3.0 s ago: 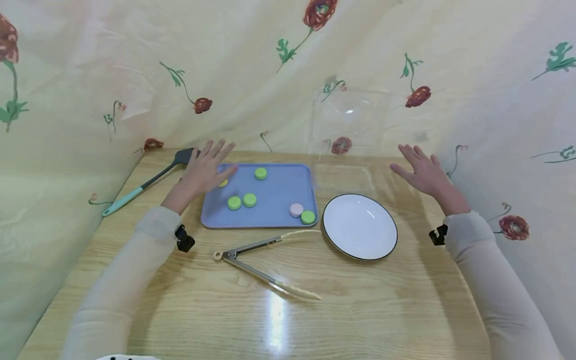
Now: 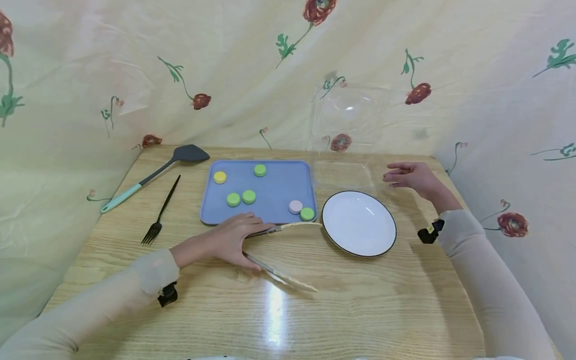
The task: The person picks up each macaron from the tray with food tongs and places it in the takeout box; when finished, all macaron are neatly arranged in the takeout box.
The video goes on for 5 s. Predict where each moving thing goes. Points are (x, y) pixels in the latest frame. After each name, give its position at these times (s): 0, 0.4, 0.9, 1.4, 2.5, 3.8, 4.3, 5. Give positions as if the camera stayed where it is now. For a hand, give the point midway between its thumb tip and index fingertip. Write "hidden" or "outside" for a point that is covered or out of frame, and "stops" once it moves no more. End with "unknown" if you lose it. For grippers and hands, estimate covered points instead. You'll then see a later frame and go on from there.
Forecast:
metal tongs with cream tips: (263, 264) (260, 245) (247, 213) (236, 198) (254, 199) (258, 198) (258, 198) (252, 191)
pink macaron: (295, 207) (295, 207) (295, 207) (295, 207) (295, 207) (296, 205) (296, 205) (292, 196)
left hand: (278, 249) (273, 229) (257, 200) (241, 185) (264, 193) (268, 194) (268, 194) (262, 187)

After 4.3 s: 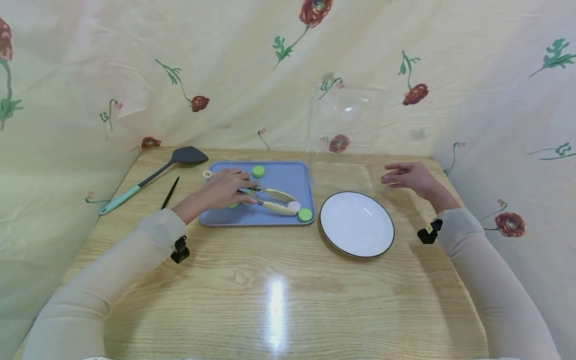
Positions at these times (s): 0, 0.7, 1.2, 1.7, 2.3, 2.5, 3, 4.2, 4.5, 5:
metal tongs with cream tips: (256, 199) (250, 192) (247, 177) (259, 167) (279, 155) (288, 154) (305, 155) (329, 171) (332, 173) (333, 175)
pink macaron: (293, 206) (290, 197) (289, 184) (300, 169) (321, 154) (328, 153) (343, 150) (364, 171) (366, 174) (365, 177)
left hand: (266, 195) (260, 188) (258, 175) (269, 163) (290, 150) (298, 149) (314, 151) (340, 166) stops

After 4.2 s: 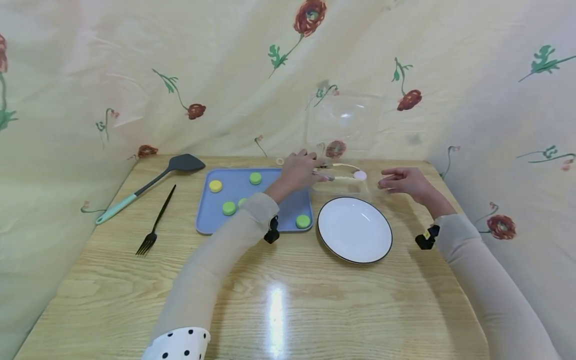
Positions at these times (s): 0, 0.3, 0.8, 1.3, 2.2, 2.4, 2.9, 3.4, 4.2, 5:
metal tongs with cream tips: (326, 176) (329, 178) (329, 180) (330, 181) (326, 175) (319, 171) (291, 168) (263, 186) (255, 210) (261, 210)
pink macaron: (360, 175) (362, 178) (361, 181) (357, 182) (346, 184) stops
left hand: (337, 171) (339, 172) (340, 174) (342, 175) (337, 167) (329, 163) (300, 161) (274, 179) (266, 202) (271, 204)

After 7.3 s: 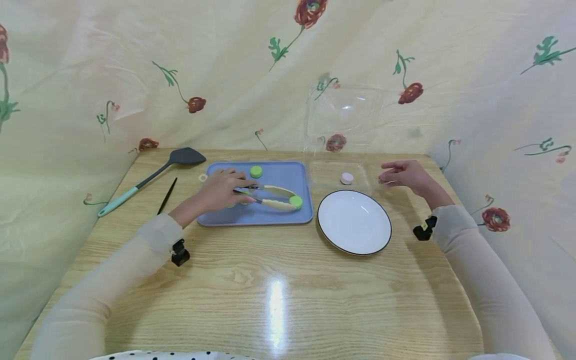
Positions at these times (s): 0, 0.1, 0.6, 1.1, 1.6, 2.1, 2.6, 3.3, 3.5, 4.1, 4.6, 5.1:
metal tongs with cream tips: (254, 198) (253, 197) (246, 190) (252, 176) (262, 168) (281, 163) (293, 160) (300, 157) (301, 154) (306, 153) (314, 155) (317, 158)
green macaron: (296, 202) (295, 200) (291, 191) (298, 177) (307, 168) (325, 163) (335, 159) (339, 156) (339, 153) (342, 151) (349, 156) (348, 169)
left hand: (265, 193) (263, 192) (258, 185) (262, 172) (273, 163) (291, 158) (303, 155) (309, 152) (311, 150) (318, 147) (326, 150) (328, 153)

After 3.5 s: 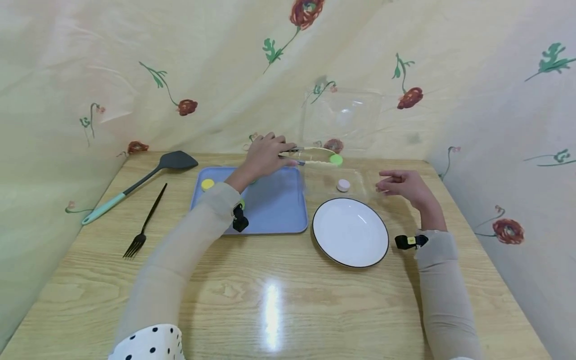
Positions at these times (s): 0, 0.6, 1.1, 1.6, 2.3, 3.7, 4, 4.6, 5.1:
metal tongs with cream tips: (296, 160) (301, 158) (309, 161) (313, 164) (308, 160) (232, 175) (222, 178) (212, 180) (212, 181)
green macaron: (336, 159) (339, 157) (346, 162) (345, 175) stops
left hand: (307, 155) (313, 152) (322, 156) (324, 158) (321, 153) (243, 169) (233, 172) (223, 173) (223, 173)

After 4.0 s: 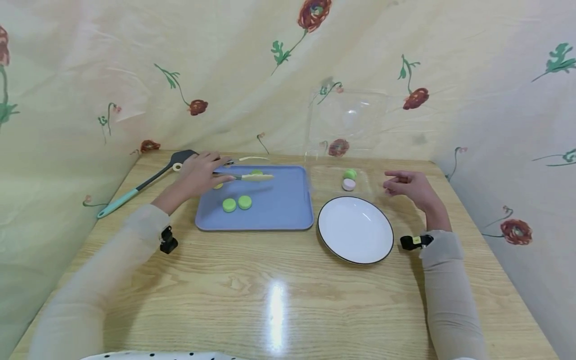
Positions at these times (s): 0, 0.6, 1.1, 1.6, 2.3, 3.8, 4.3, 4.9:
metal tongs with cream tips: (230, 176) (221, 178) (221, 179) (221, 176) (221, 177) (247, 163) (271, 157) (295, 158)
green macaron: (256, 174) (256, 174) (256, 174) (256, 173) (256, 174) (286, 158) (310, 152) (333, 156)
left hand: (241, 170) (231, 171) (231, 171) (231, 170) (230, 171) (258, 158) (283, 152) (307, 152)

